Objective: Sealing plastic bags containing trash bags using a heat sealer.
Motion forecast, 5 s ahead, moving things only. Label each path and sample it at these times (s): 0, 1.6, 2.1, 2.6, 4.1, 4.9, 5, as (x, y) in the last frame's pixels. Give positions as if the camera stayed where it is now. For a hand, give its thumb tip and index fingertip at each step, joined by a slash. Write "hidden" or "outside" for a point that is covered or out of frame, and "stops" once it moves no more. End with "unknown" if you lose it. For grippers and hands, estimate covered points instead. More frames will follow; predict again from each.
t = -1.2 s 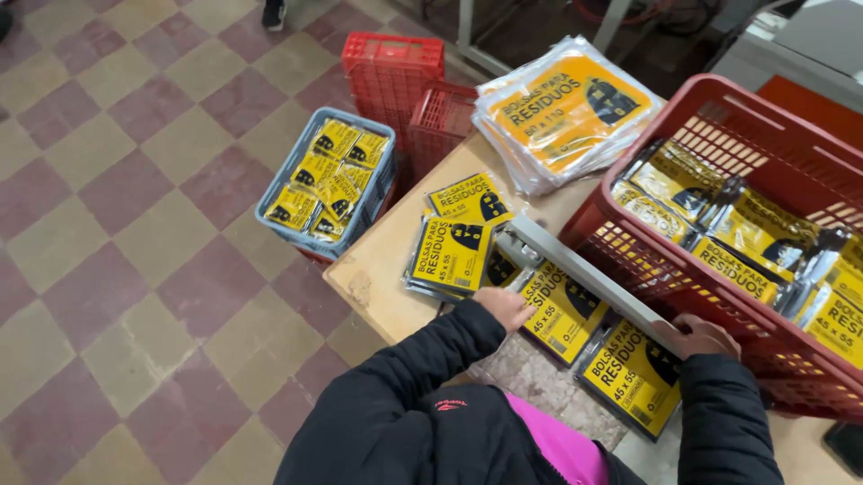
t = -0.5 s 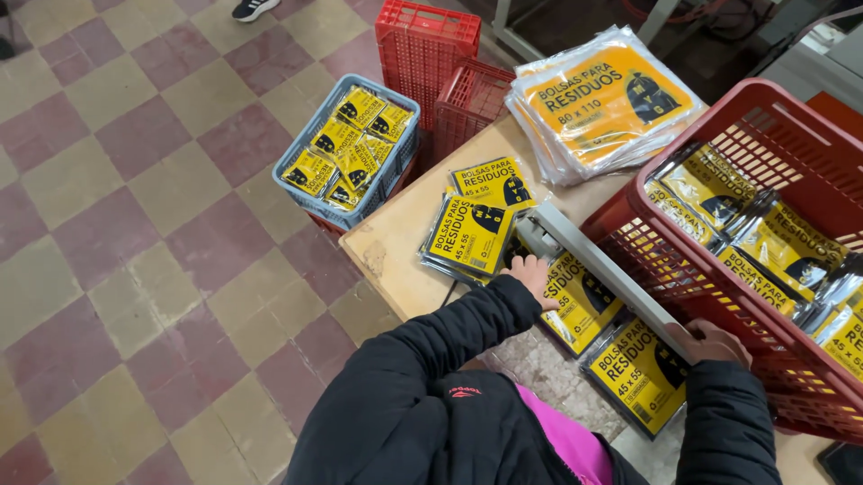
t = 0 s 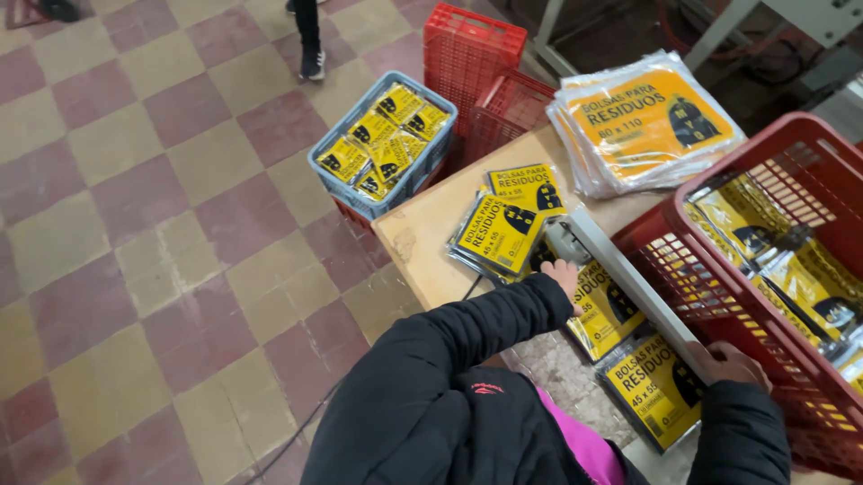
grey heat sealer arm: (645, 299) (615, 342) stops
yellow trash bag pack: (601, 309) (577, 322) (551, 322) (551, 322) (564, 302) (508, 367) (509, 369)
yellow trash bag pack: (655, 388) hidden hidden (591, 365) (591, 376) (555, 436) (555, 436)
left hand: (581, 315)/(568, 275) (571, 315)/(571, 284) (607, 349)/(614, 293) (589, 324)/(595, 320) (570, 271)/(568, 263) (529, 333)/(536, 320) (521, 329)/(521, 321)

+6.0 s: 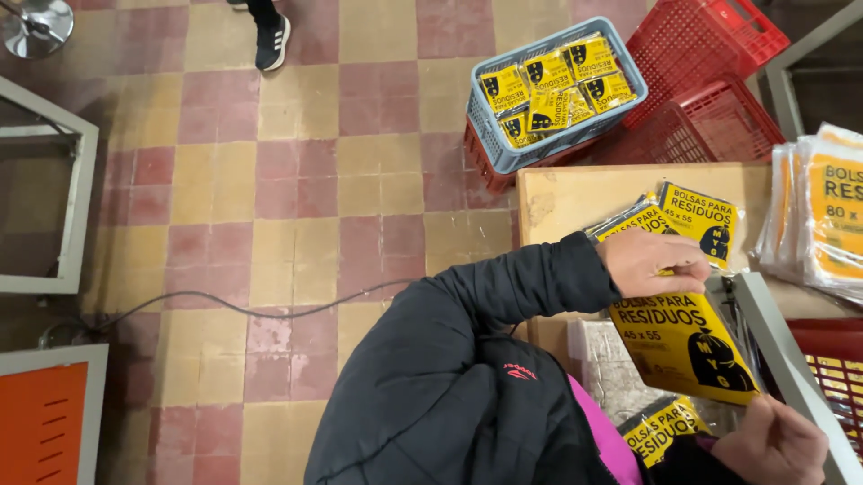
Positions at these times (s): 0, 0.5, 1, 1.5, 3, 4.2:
yellow trash bag pack: (681, 342) (650, 343) (608, 327) (635, 349) outside outside
yellow trash bag pack: (666, 434) (666, 434) (733, 435) (698, 416) hidden hidden
yellow trash bag pack: (636, 229) (636, 229) (636, 229) (636, 229) (624, 213) (709, 360)
yellow trash bag pack: hidden hidden hidden hidden (649, 247) (762, 456)
left hand: (699, 291)/(697, 281) (671, 284)/(672, 278) (663, 289)/(663, 287) (690, 294)/(687, 291) (616, 205)/(616, 195) (743, 319)/(738, 316)
right hand: (764, 412)/(761, 413) (742, 388)/(741, 394) (755, 461)/(786, 480) (714, 433)/(745, 453) (704, 328)/(717, 314) outside

